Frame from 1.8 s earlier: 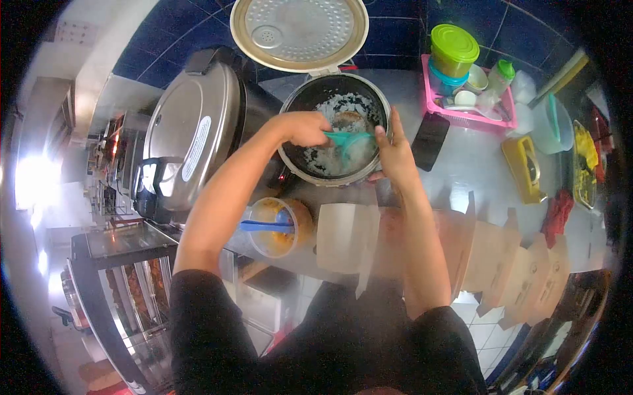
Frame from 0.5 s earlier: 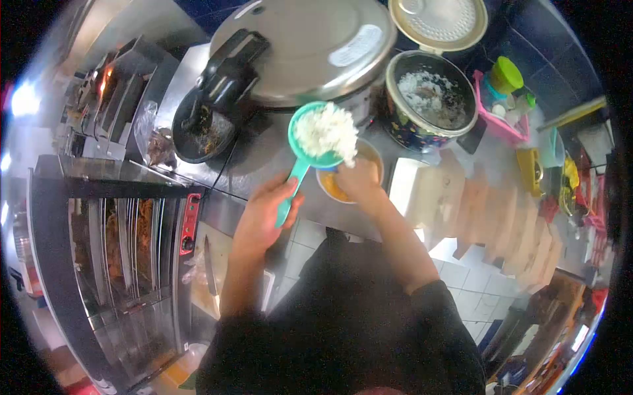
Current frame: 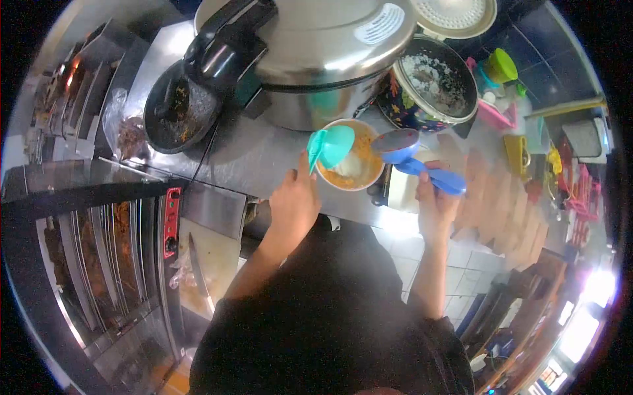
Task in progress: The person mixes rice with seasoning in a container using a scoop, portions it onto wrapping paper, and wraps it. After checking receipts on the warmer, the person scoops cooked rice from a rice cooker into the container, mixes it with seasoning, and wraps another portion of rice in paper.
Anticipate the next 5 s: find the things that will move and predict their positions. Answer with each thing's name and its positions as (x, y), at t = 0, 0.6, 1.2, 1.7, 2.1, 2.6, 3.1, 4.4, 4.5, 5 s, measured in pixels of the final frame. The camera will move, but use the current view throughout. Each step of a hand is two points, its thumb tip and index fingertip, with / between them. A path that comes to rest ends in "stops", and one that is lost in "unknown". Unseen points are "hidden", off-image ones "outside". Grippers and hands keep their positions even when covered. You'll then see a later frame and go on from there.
teal plastic rice scoop: (329, 147) (382, 86) (418, 106) (393, 97) (396, 105) (401, 77) (415, 102) (417, 108) (415, 109) (419, 83)
blue plastic rice scoop: (410, 158) (356, 151) stops
left hand: (310, 178)/(303, 156) (424, 99)/(414, 71) (444, 86)/(455, 84) (427, 71)/(423, 71) (428, 78)/(419, 75) (430, 68)/(417, 70) (435, 88)/(426, 85) (428, 89)/(423, 86) (430, 92)/(425, 89) (441, 83)/(427, 90)
right hand: (423, 170)/(423, 164) (483, 134)/(481, 121) (475, 102)/(475, 94) (475, 103)/(475, 96) (474, 103)/(474, 93) (476, 102)/(476, 92) (474, 102)/(474, 95) (474, 103)/(474, 91) (475, 103)/(475, 92) (485, 109)/(477, 107)

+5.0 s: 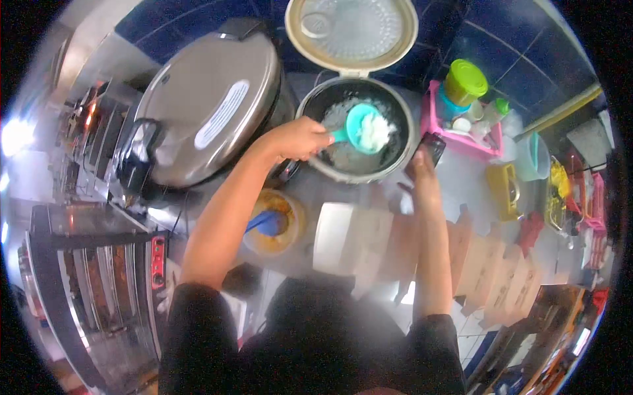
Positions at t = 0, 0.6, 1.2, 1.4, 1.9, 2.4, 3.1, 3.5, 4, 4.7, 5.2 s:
teal plastic rice scoop: (360, 129) (263, 214) (340, 138) (361, 134) stops
blue plastic rice scoop: (265, 222) (265, 222) (265, 222) (265, 222) (264, 208) (276, 216) (272, 234) (260, 225) (270, 217) (268, 216) (270, 233)
round clear plastic container of seasoned rice: (272, 221) (272, 221) (272, 221) (272, 221) (270, 222) (256, 230) (259, 228) (254, 228) (263, 226) (258, 230) (263, 227)
left hand: (334, 140)/(319, 152) (222, 255)/(219, 237) (274, 200)/(270, 173) (285, 180)/(279, 163) (237, 238)/(236, 228) (239, 240)/(238, 219) (237, 257)/(245, 238) (237, 245)/(238, 235) (250, 233)/(250, 229) (241, 231)/(240, 226) (245, 234)/(245, 232)
right hand: (419, 151)/(420, 147) (308, 241)/(311, 232) (347, 264)/(353, 252) (322, 267)/(328, 250) (287, 242)/(296, 219) (268, 245)/(277, 225) (276, 247)/(282, 224) (271, 244)/(276, 223) (282, 240)/(287, 221) (279, 234)/(279, 214) (285, 236)/(288, 214)

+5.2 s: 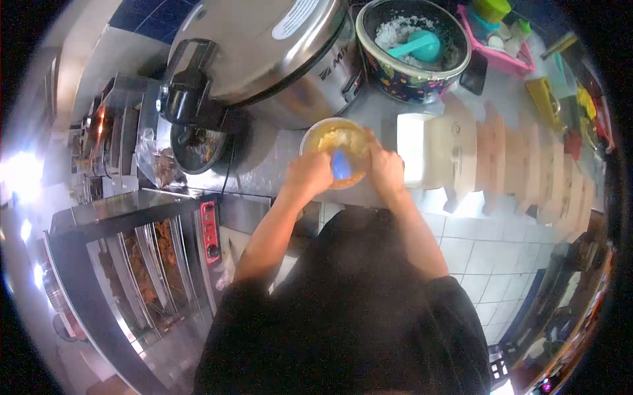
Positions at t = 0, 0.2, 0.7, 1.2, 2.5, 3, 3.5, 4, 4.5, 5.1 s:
blue plastic rice scoop: (339, 164) (346, 163) (349, 156) (340, 163) (329, 147) (330, 152) (336, 154) (337, 167) (336, 160) (353, 167)
round clear plastic container of seasoned rice: (336, 153) (338, 150) (339, 157) (339, 158) (337, 155) (337, 155) (335, 157) (333, 159) (342, 151) (337, 167)
left hand: (323, 158)/(321, 158) (329, 160)/(328, 160) (335, 173)/(338, 168) (325, 159)/(322, 158) (320, 143)/(319, 140) (318, 148)/(314, 147) (325, 154)/(322, 153) (329, 163)/(337, 154) (328, 162)/(324, 161) (341, 160)/(342, 156)

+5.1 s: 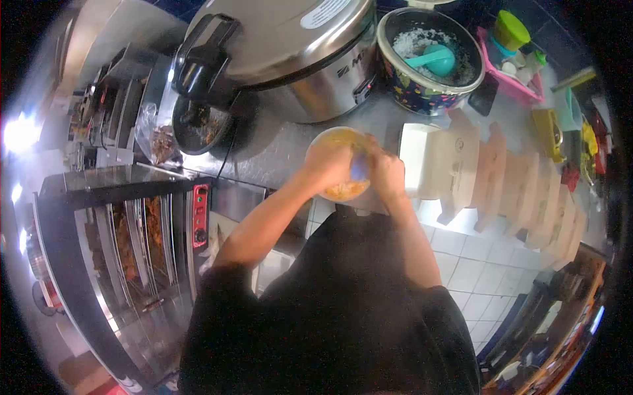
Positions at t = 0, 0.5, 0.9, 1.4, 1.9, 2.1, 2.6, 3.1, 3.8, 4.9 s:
blue plastic rice scoop: (357, 167) (345, 155) (352, 158) (351, 152) (355, 168) (356, 154) (346, 152) (350, 156) (333, 148) (336, 154)
round clear plastic container of seasoned rice: (341, 164) (347, 154) (347, 154) (348, 155) (347, 154) (348, 154) (349, 154) (349, 153) (345, 152) (338, 154)
left hand: (346, 158)/(346, 155) (336, 150)/(332, 150) (342, 154)/(337, 155) (345, 144)/(341, 148) (344, 163)/(346, 163) (347, 154)/(347, 156) (333, 148)/(334, 145) (337, 152)/(329, 156) (322, 164)/(317, 148) (321, 178)/(332, 165)

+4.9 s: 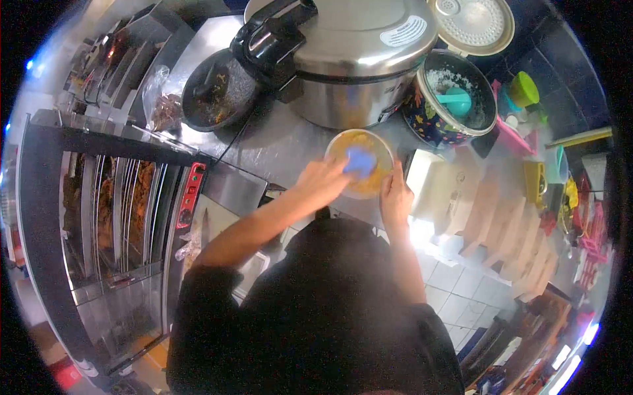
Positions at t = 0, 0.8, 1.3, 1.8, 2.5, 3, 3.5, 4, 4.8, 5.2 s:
blue plastic rice scoop: (358, 163) (352, 163) (345, 158) (359, 166) (352, 170) (343, 169) (346, 162) (351, 171) (360, 166) (369, 176)
round clear plastic container of seasoned rice: (359, 163) (352, 164) (353, 162) (352, 164) (353, 167) (348, 172) (347, 172) (347, 171) (363, 166) (364, 166)
left hand: (339, 182)/(351, 172) (337, 172)/(343, 166) (336, 175)/(346, 164) (351, 174)/(355, 170) (338, 174)/(344, 163) (331, 168)/(332, 158) (332, 173)/(329, 170) (336, 173)/(333, 174) (351, 168)/(347, 167) (358, 172)/(356, 161)
right hand: (385, 174)/(396, 153) (378, 175)/(384, 154) (378, 170)/(385, 148) (374, 174)/(385, 153) (382, 170)/(388, 150) (378, 168)/(381, 149) (376, 176)/(380, 158) (377, 178)/(385, 159) (393, 169)/(401, 151) (393, 170)/(401, 152)

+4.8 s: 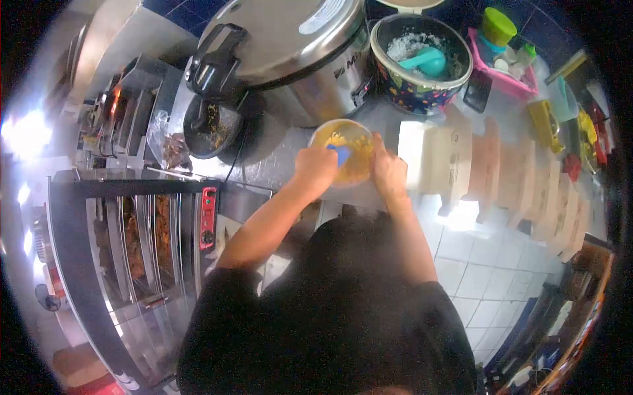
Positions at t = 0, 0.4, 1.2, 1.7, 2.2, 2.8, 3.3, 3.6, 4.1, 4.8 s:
blue plastic rice scoop: (339, 154) (352, 162) (352, 162) (340, 166) (346, 158) (332, 144) (342, 158) (354, 149) (340, 153) (359, 152)
left hand: (330, 158)/(327, 158) (338, 160)/(336, 150) (332, 166)/(336, 154) (327, 178)/(331, 167) (345, 162)/(349, 155) (323, 163)/(331, 143) (331, 172)/(333, 162) (351, 160)/(354, 153) (329, 171)/(336, 163) (345, 159)/(343, 162)
right hand: (373, 148)/(376, 128) (374, 149)/(377, 129) (375, 152)/(377, 132) (361, 167)/(359, 146) (359, 165)/(357, 142) (365, 155)/(362, 132) (356, 155)/(352, 132) (360, 152)/(359, 129) (362, 153)/(360, 128) (372, 137)/(376, 127)

